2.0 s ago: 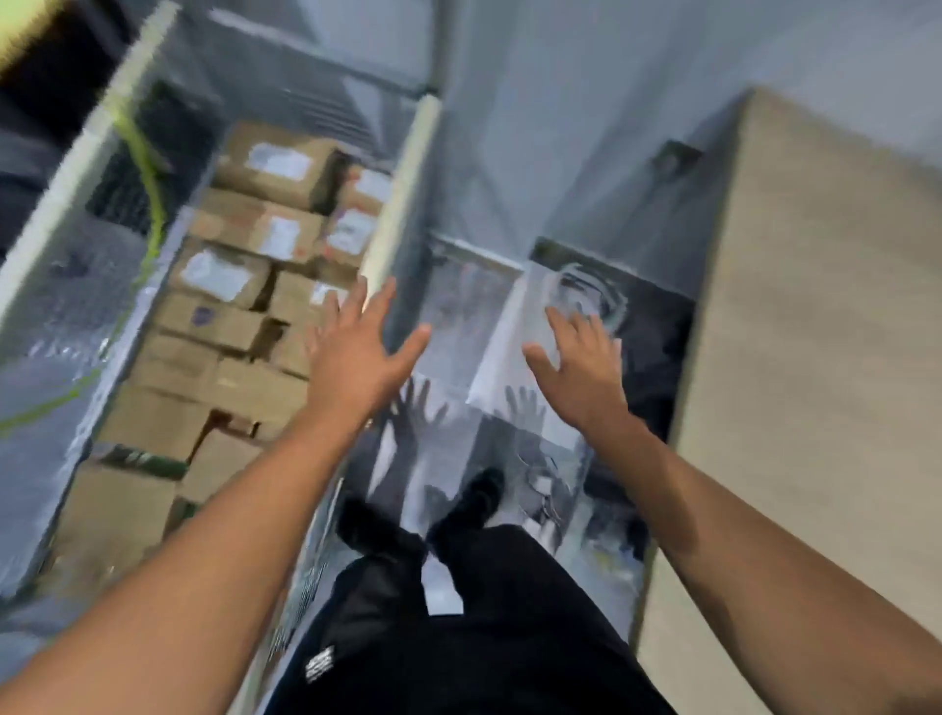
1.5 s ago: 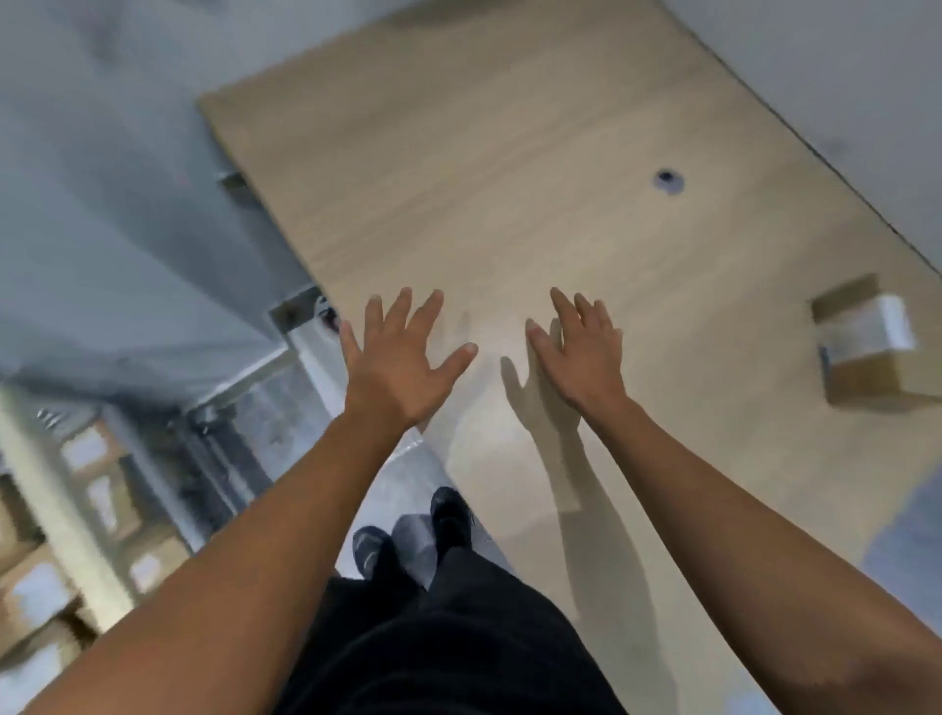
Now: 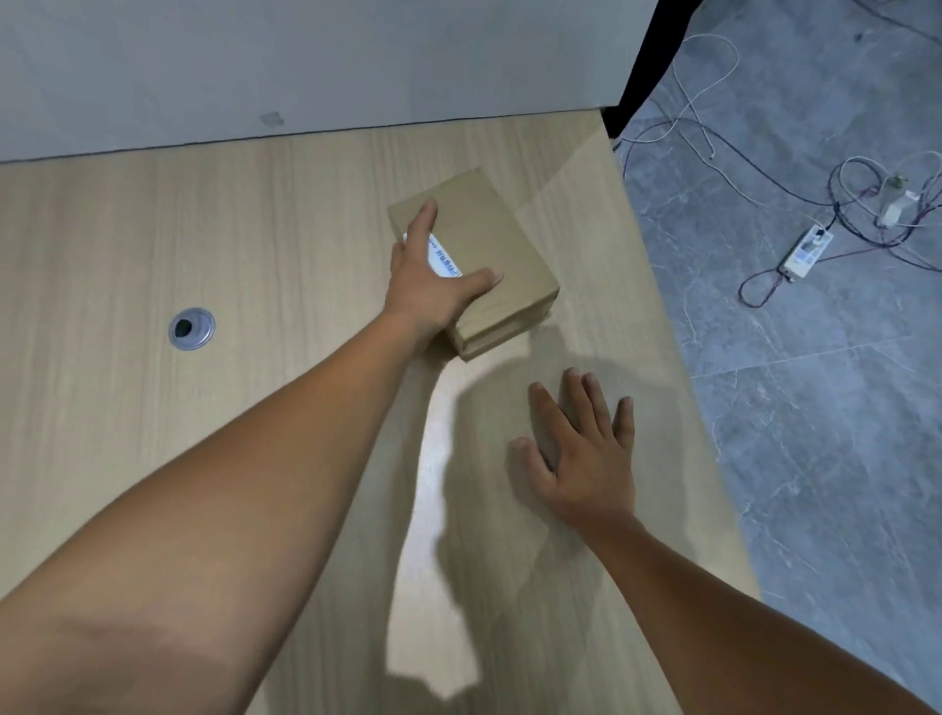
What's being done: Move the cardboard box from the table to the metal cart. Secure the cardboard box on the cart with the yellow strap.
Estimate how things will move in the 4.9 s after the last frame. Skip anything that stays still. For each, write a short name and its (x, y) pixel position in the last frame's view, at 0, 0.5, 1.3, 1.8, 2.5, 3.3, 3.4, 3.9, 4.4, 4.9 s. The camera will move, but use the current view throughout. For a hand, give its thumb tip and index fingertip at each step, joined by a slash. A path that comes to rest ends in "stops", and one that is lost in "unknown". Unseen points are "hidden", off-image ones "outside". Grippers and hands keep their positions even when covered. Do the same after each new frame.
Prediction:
small cardboard box with white label: (474, 262) (433, 551) hidden outside outside stops
left hand: (501, 274)/(434, 205) (466, 528)/(362, 445) outside outside outside outside outside outside outside outside
right hand: (527, 440)/(540, 386) (462, 491)/(447, 444) outside outside outside outside outside outside outside outside

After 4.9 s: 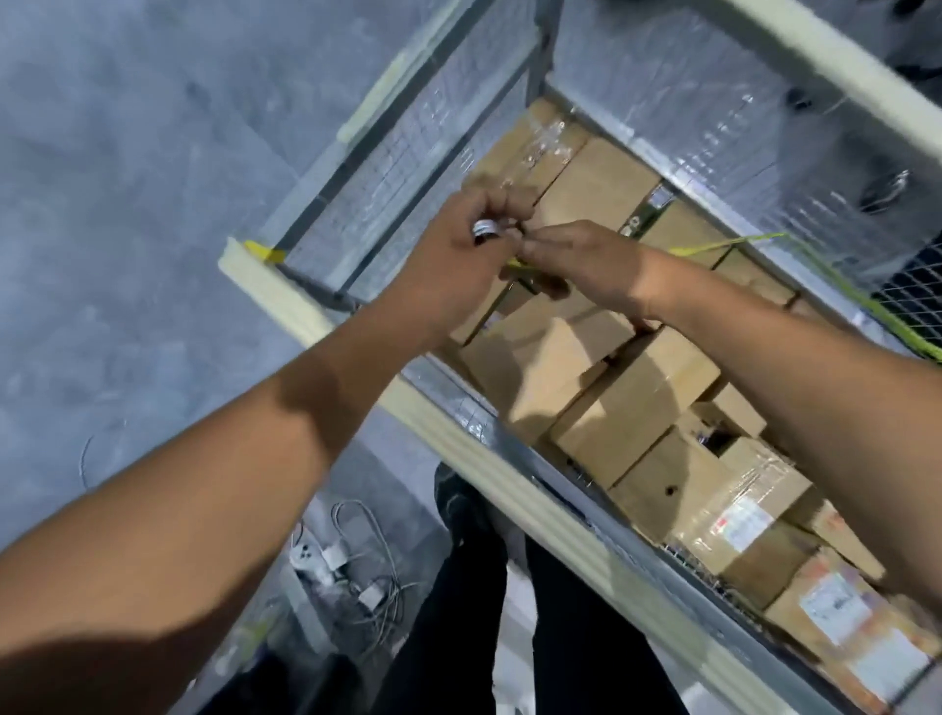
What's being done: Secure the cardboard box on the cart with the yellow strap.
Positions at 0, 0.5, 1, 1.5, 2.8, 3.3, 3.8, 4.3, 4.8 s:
yellow strap: (765, 237) (642, 297) (615, 301) (607, 294) (585, 300) (591, 303) (887, 352) stops
left hand: (510, 242)/(524, 223) (419, 322)/(395, 305) (414, 323)/(405, 300) (411, 323)/(405, 304) (408, 329)/(407, 309) (404, 329)/(406, 310) (440, 313)/(412, 308) (797, 288)/(748, 237) outside
right hand: (524, 245)/(509, 272) (481, 366)/(461, 347) (436, 353)/(441, 349) (423, 355)/(434, 355) (425, 361)/(428, 358) (449, 353)/(440, 349) (512, 357)/(521, 326) (914, 419)/outside outside

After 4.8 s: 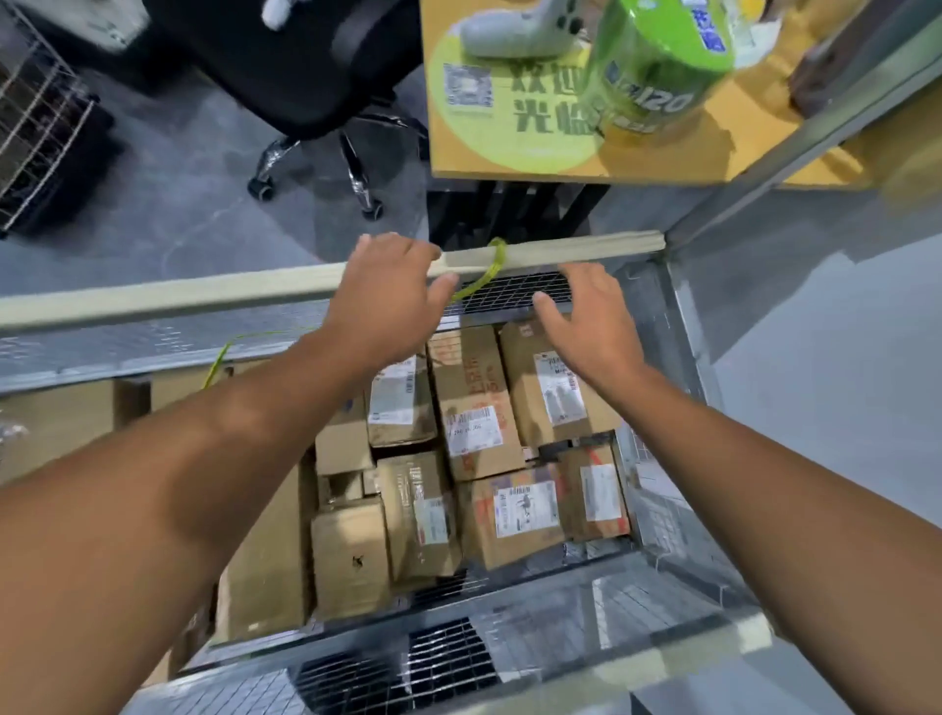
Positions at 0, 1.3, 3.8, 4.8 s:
yellow strap: (474, 284) (416, 376) (450, 452) (482, 471)
left hand: (450, 268)/(434, 252) (620, 504)/(618, 518) (583, 587)/(580, 578) (538, 567)/(538, 509)
right hand: (542, 294)/(560, 277) (625, 487)/(630, 495) (600, 544)/(608, 544) (595, 530)/(609, 518)

